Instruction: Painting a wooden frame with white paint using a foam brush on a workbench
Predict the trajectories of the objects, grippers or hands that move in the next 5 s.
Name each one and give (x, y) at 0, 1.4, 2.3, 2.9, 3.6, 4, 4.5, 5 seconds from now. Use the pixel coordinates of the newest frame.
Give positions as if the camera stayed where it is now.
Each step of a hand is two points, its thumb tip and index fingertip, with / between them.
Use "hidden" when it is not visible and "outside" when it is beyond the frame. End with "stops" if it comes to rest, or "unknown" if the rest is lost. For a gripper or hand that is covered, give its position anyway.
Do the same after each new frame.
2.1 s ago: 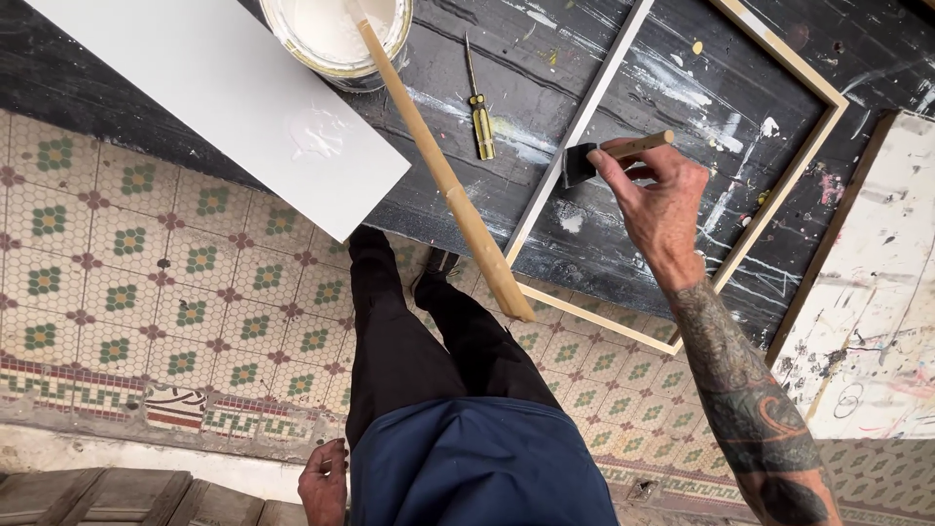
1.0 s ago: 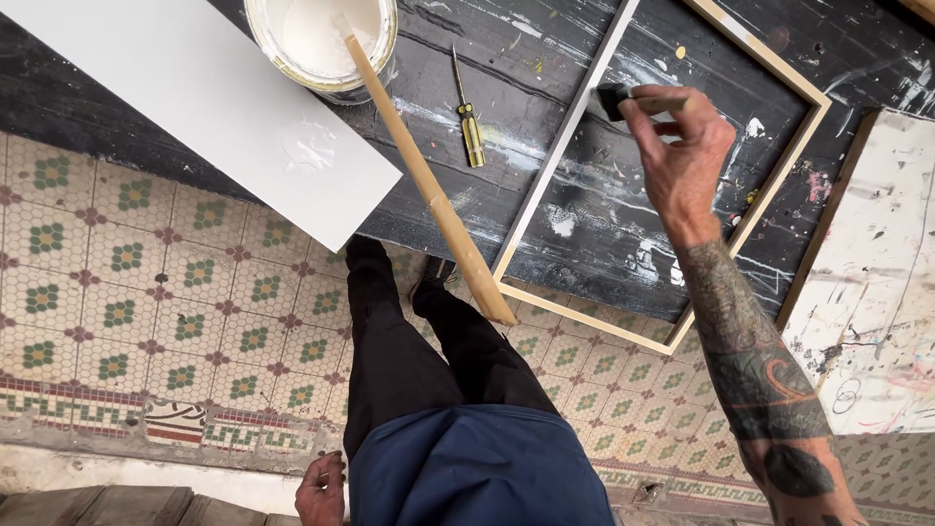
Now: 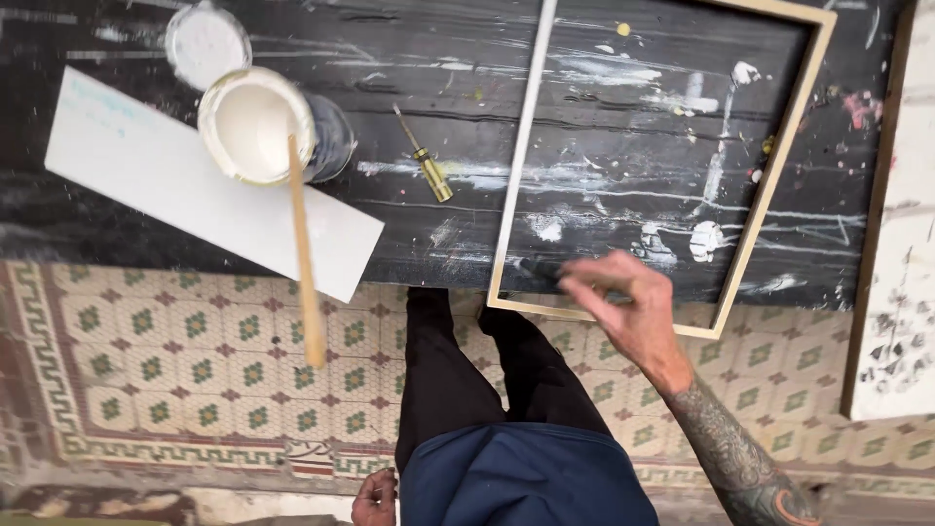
black foam brush with wooden handle: (567, 275) (607, 258) (499, 298) (510, 278) (502, 279) (534, 276) (523, 273) (519, 253)
left hand: (389, 474)/(391, 471) (384, 468)/(386, 471) (404, 506)/(407, 490) (344, 493)/(350, 491) (323, 491)/(327, 490) (311, 481)/(314, 480) (313, 478)/(316, 479) (328, 487)/(331, 486)
right hand: (568, 286)/(567, 271) (617, 259)/(604, 262) (523, 286)/(520, 323) (513, 277)/(523, 272) (509, 271)/(513, 267) (519, 270)/(522, 269) (524, 269)/(527, 265) (508, 249)/(512, 249)

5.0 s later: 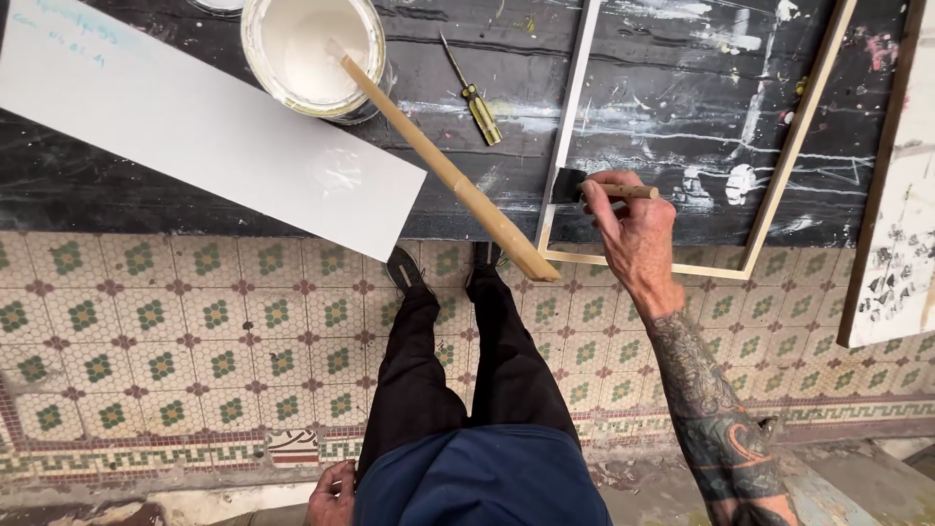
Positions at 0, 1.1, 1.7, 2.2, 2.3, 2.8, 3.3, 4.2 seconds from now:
black foam brush with wooden handle: (600, 190) (576, 288) (437, 265) (301, 186) (295, 186) (288, 186) (408, 211) (585, 255)
left hand: (349, 466)/(349, 464) (370, 467)/(371, 464) (378, 468)/(382, 465) (375, 486)/(386, 483) (369, 486)/(380, 481) (357, 485)/(364, 482) (345, 476)/(352, 474) (347, 464)/(349, 462)
right hand: (590, 185)/(589, 187) (572, 297)/(555, 276) (428, 276)/(418, 256) (299, 191)/(289, 178) (297, 191)/(285, 178) (291, 188)/(277, 178) (423, 202)/(414, 199) (581, 252)/(603, 257)

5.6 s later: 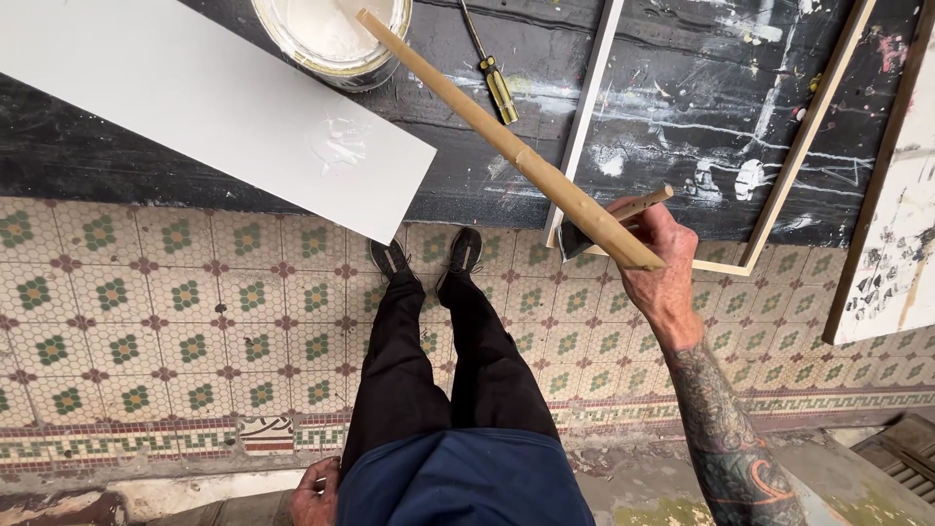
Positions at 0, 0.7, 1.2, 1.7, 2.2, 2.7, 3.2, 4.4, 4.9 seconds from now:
black foam brush with wooden handle: (614, 218) (618, 267) (591, 276) (599, 261) (606, 262) (574, 297) (588, 274) (596, 225) (586, 231)
left hand: (333, 463)/(337, 461) (336, 461)/(340, 461) (339, 462)/(340, 460) (345, 465)/(349, 465) (347, 465)/(353, 464) (351, 467)/(356, 465) stops
right hand: (608, 227)/(608, 214) (596, 251)/(606, 227) (591, 289)/(578, 274) (598, 274)/(590, 253) (602, 247)/(589, 235) (582, 314)/(564, 294) (589, 285)/(577, 267) (592, 221)/(588, 221) (581, 236)/(578, 220)

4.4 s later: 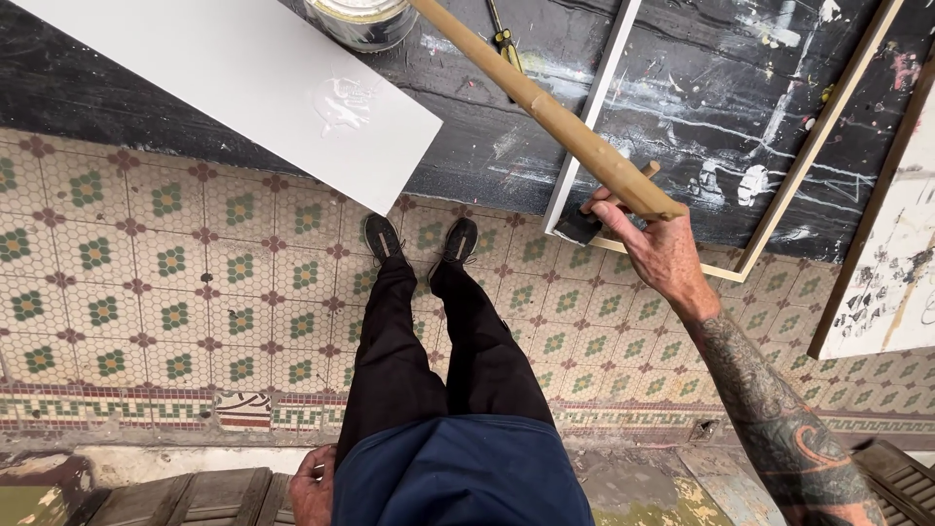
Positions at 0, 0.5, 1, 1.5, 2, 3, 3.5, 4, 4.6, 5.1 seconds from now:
black foam brush with wooden handle: (602, 209) (590, 215) (652, 132) (648, 125) (662, 104) (291, 79) (274, 79) (472, 231) (643, 315) (606, 292)
left hand: (331, 449)/(335, 449) (329, 450)/(335, 447) (331, 449)/(336, 449) (338, 451)/(341, 449) (355, 446)/(358, 446) (342, 449)/(349, 446) (308, 445)/(315, 442) (292, 375)/(299, 371) (498, 222)/(526, 216) (566, 127)/(582, 124)
right hand: (598, 204)/(594, 204) (585, 219)/(584, 203) (639, 131)/(645, 122) (642, 122)/(640, 118) (652, 107)/(650, 108) (286, 88)/(286, 72) (270, 85)/(268, 69) (499, 227)/(478, 218) (639, 303)/(652, 307) (602, 281)/(618, 289)

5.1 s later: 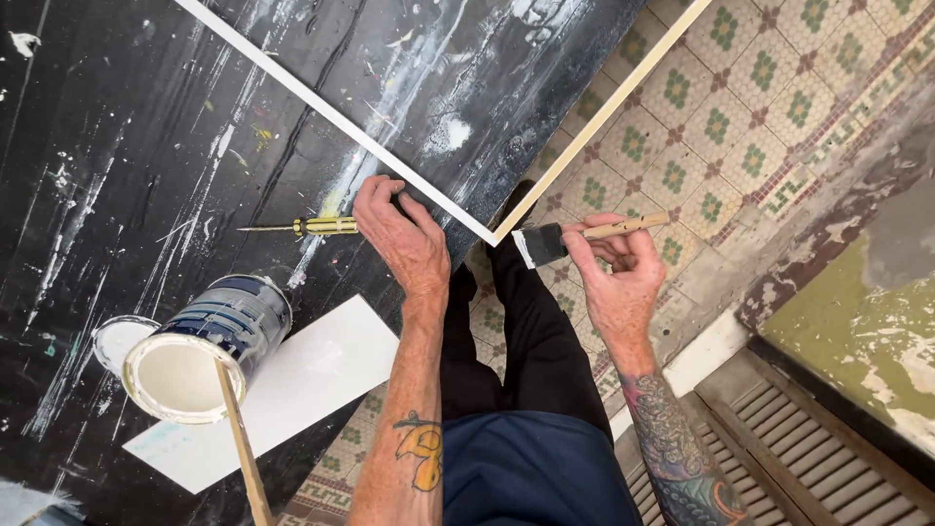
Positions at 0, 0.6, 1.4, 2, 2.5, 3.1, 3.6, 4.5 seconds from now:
black foam brush with wooden handle: (583, 235) (569, 225) (561, 227) (560, 245) (539, 253) (541, 256) (498, 310) (525, 297)
left hand: (400, 196)/(400, 184) (404, 190)/(411, 204) stops
right hand: (568, 235)/(590, 218) (548, 227)/(570, 215) (548, 226)/(570, 212) (545, 243)/(548, 233) (536, 260)/(527, 248) (527, 256)/(523, 243) (489, 314)/(477, 303) (506, 293)/(523, 301)

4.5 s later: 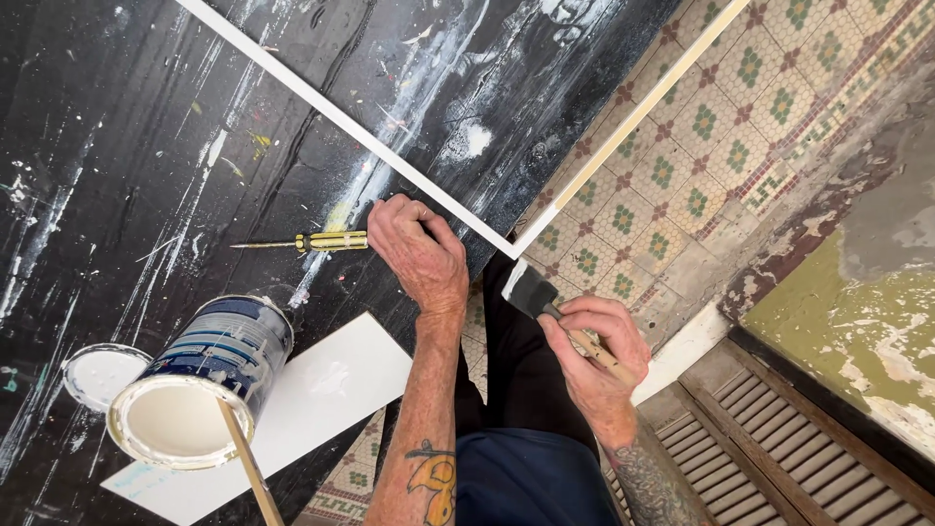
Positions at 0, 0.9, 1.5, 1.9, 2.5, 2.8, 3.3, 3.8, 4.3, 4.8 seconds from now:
black foam brush with wooden handle: (562, 320) (546, 298) (561, 304) (558, 303) (560, 300) (573, 310) (545, 290) (567, 304) (553, 295) (574, 307)
right hand: (541, 316)/(561, 324) (527, 293)/(544, 300) (548, 300)/(562, 305) (540, 296)/(554, 305) (541, 293)/(557, 303) (557, 305)/(572, 311) (529, 283)/(543, 288) (552, 296)/(566, 300) (536, 286)/(553, 292) (557, 300)/(570, 305)

